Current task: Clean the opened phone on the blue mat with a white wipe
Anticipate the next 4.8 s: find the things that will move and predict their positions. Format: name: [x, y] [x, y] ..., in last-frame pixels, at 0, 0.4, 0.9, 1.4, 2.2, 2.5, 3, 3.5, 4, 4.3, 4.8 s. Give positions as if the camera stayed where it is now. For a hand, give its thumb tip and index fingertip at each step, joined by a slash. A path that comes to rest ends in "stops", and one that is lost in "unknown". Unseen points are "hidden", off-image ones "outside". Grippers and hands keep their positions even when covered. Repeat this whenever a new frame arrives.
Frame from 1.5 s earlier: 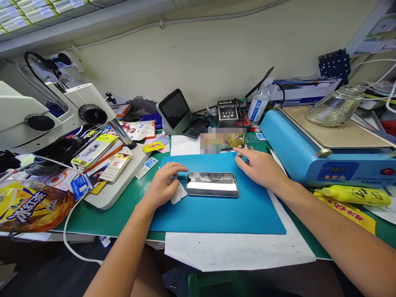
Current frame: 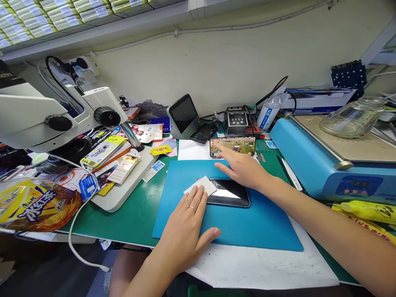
white wipe: [202, 187] [237, 190] [205, 185] [212, 186] [206, 184] [206, 184] [205, 184] [224, 186] [224, 189] [208, 186] [225, 187]
left hand: [218, 228]/[211, 192] [264, 236]/[246, 195] [221, 221]/[211, 188] [237, 226]/[219, 190] [224, 218]/[214, 187] [223, 219]/[214, 187] [226, 220]/[214, 186] [252, 226]/[233, 190] [244, 229]/[233, 194] [225, 220]/[215, 190] [249, 224]/[234, 193]
right hand: [217, 164]/[215, 159] [240, 169]/[237, 170] [248, 157]/[246, 155] [240, 165]/[237, 163] [247, 151]/[253, 137] [244, 153]/[249, 139] unknown

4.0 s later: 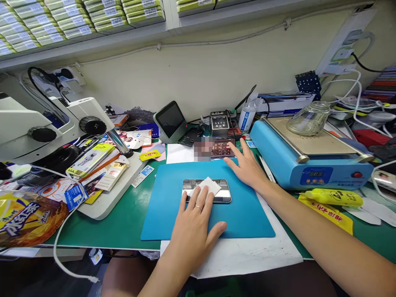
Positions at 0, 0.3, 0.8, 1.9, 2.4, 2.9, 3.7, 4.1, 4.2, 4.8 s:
white wipe: [207, 186] [193, 185] [208, 185] [200, 183] [199, 184] [223, 189] [222, 186] [203, 181] [217, 184] [194, 182]
left hand: [224, 221]/[215, 191] [208, 215]/[199, 188] [228, 216]/[217, 189] [219, 210]/[208, 187] [226, 211]/[211, 182] [254, 223]/[237, 190] [253, 217]/[235, 187] [234, 207]/[216, 180] [247, 215]/[228, 183] [223, 207]/[207, 181]
right hand: [226, 157]/[229, 142] [226, 158]/[228, 142] [227, 153]/[231, 138] [220, 159]/[220, 144] stops

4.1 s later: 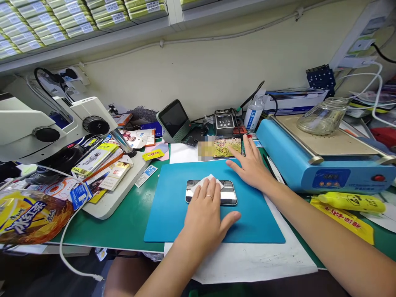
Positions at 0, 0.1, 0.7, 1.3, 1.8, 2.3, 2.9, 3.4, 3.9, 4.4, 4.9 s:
white wipe: [208, 182] [223, 186] [198, 184] [203, 183] [201, 183] [201, 183] [200, 184] [209, 185] [217, 187] [226, 188] [201, 183]
left hand: [240, 211]/[221, 182] [255, 220]/[234, 185] [229, 211]/[212, 182] [231, 210]/[215, 182] [232, 211]/[214, 182] [231, 211]/[215, 182] [230, 212]/[214, 183] [242, 211]/[222, 185] unknown
right hand: [228, 160]/[227, 145] [228, 161]/[227, 147] [226, 159]/[225, 146] [230, 161]/[230, 148] [225, 164]/[225, 149] [226, 161]/[225, 148] [231, 160]/[230, 146] [230, 165]/[224, 162] [237, 163]/[230, 157] [235, 164]/[227, 163] [223, 179]/[220, 184]

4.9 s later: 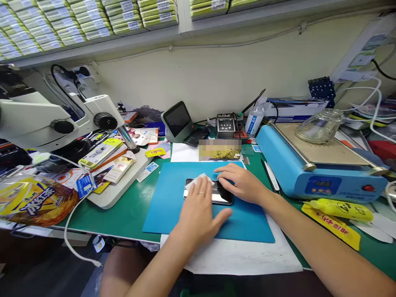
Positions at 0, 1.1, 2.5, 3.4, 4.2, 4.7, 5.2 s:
white wipe: [199, 181] [196, 182] [198, 180] [215, 196] [196, 190] [213, 192] [208, 182]
left hand: [230, 209]/[211, 180] [222, 205]/[207, 180] [229, 200]/[209, 176] [251, 234]/[227, 195] [228, 220]/[205, 189] [252, 226]/[226, 192] [242, 208]/[219, 181]

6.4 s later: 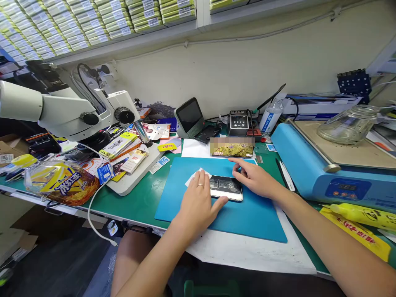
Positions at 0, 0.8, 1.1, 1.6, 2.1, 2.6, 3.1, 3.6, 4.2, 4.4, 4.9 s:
white wipe: [198, 176] [206, 181] [227, 187] [196, 189] [186, 180] [185, 180] stops
left hand: [227, 196]/[209, 173] [242, 206]/[220, 179] [271, 219]/[246, 186] [192, 187]/[201, 188] [187, 184]/[192, 176] [187, 186]/[195, 175] [189, 186]/[196, 175] [191, 187]/[196, 175] stops
right hand: [232, 171]/[225, 160] [231, 171]/[225, 166] [233, 171]/[226, 165] [234, 172]/[228, 169] [191, 191]/[198, 178] [187, 188]/[196, 178] [186, 192]/[193, 179] [185, 190]/[192, 178] stops

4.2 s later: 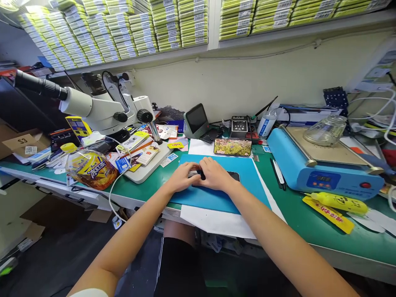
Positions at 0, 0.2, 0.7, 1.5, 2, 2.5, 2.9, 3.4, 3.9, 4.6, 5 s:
white wipe: [192, 174] [193, 174] [193, 174] [193, 174] [192, 173] [192, 172] [191, 171] [191, 169] [190, 173] [207, 173] [215, 180]
left hand: [200, 175]/[202, 169] [201, 175]/[203, 168] [201, 176]/[203, 168] [200, 177]/[202, 167] [200, 175]/[201, 167] [201, 175]/[202, 167] [200, 174]/[202, 169] [196, 170]/[199, 167] [187, 176]/[188, 178] [239, 193]/[228, 174] [245, 201]/[233, 180]
right hand: [192, 180]/[200, 172] [193, 179]/[200, 172] [193, 178]/[200, 172] [192, 178]/[199, 171] [190, 181]/[198, 171] [190, 177]/[199, 171] [192, 181]/[198, 173] [218, 187]/[208, 187] [247, 174]/[244, 174] [246, 184]/[241, 178] [250, 182]/[243, 173]

